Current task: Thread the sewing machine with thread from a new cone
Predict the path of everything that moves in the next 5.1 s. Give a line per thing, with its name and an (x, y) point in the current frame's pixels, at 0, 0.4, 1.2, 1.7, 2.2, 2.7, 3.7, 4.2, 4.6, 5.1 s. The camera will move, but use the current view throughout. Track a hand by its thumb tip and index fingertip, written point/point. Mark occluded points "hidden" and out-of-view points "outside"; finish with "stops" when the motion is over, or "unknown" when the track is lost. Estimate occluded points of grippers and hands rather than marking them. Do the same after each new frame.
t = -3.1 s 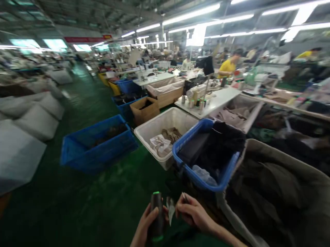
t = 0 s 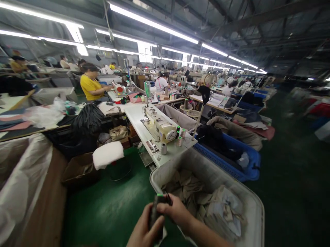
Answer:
grey-brown thread cone with green core: (157, 211) (158, 163) (152, 132) (179, 103) (190, 103) stops
small metal thread snips: (168, 199) hidden hidden hidden hidden hidden (185, 105) (188, 98) (182, 99) (183, 100)
left hand: (162, 216)/(158, 207) (153, 165)/(152, 170) (133, 135)/(135, 140) (166, 108)/(165, 110) (181, 103)/(182, 104) (182, 99)/(182, 101) (198, 75)/(198, 76) (187, 89)/(189, 93) (180, 92)/(182, 96) (179, 87)/(182, 91)
right hand: (159, 210)/(160, 204) (163, 154)/(165, 163) (147, 132)/(152, 129) (175, 102)/(181, 101) (188, 101)/(192, 99) (183, 100)/(183, 100) (183, 100)/(183, 106) (186, 94)/(186, 98) (181, 95)/(181, 97) (181, 96)/(182, 98)

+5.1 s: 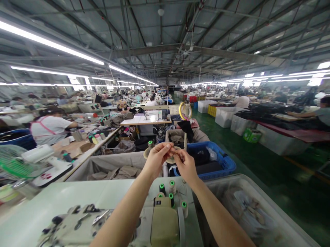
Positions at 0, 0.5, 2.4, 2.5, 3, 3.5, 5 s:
small metal thread snips: (181, 158) (182, 150) (195, 153) (195, 153) (194, 154) (194, 153) hidden
left hand: (173, 146)/(173, 146) (171, 147)/(170, 152) (168, 109)/(164, 111) (168, 109)/(164, 111) (167, 109)/(165, 111) (169, 108)/(165, 112) (169, 114)/(167, 112)
right hand: (174, 154)/(173, 155) (173, 148)/(173, 146) (185, 149)/(184, 153) (185, 149)/(184, 153) (185, 149)/(184, 153) (185, 149)/(185, 153) (170, 108)/(170, 108)

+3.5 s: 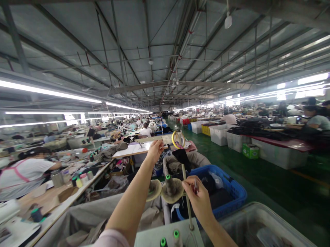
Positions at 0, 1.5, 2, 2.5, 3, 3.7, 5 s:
left hand: (164, 139)/(160, 142) (164, 144)/(162, 142) (173, 241)/outside outside outside unknown
right hand: (185, 183)/(185, 189) (165, 139)/(165, 138) (179, 246)/outside outside outside outside unknown

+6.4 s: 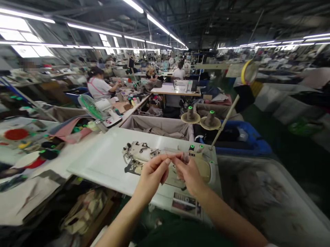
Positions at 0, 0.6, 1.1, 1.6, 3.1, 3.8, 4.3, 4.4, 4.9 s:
small metal thread snips: (184, 158) (185, 165) (183, 170) (185, 167) (185, 166) (187, 161) stops
left hand: (169, 159)/(175, 157) (173, 164)/(170, 154) (172, 162)/(171, 167) (172, 161)/(172, 168) (172, 169)/(167, 175) (171, 162)/(166, 171) (176, 165)/(174, 167) (175, 166)/(172, 170) (175, 166)/(174, 171)
right hand: (172, 156)/(172, 161) (173, 166)/(170, 167) (173, 165)/(168, 165) (173, 163)/(170, 161) (175, 165)/(175, 168) (174, 162)/(176, 164) (175, 166)/(179, 167) (174, 168)/(180, 168) (175, 164)/(178, 165)

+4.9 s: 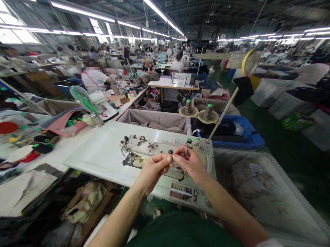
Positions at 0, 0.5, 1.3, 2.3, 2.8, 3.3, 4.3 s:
small metal thread snips: (187, 153) (192, 153) hidden (252, 128) (239, 121) (241, 133) (198, 194)
left hand: (172, 157)/(172, 162) (168, 153)/(164, 160) (151, 139)/(151, 142) (166, 142)/(167, 142) (167, 163)/(165, 157) (167, 160)/(166, 154) (166, 160)/(164, 156)
right hand: (173, 156)/(175, 157) (181, 153)/(180, 156) unknown

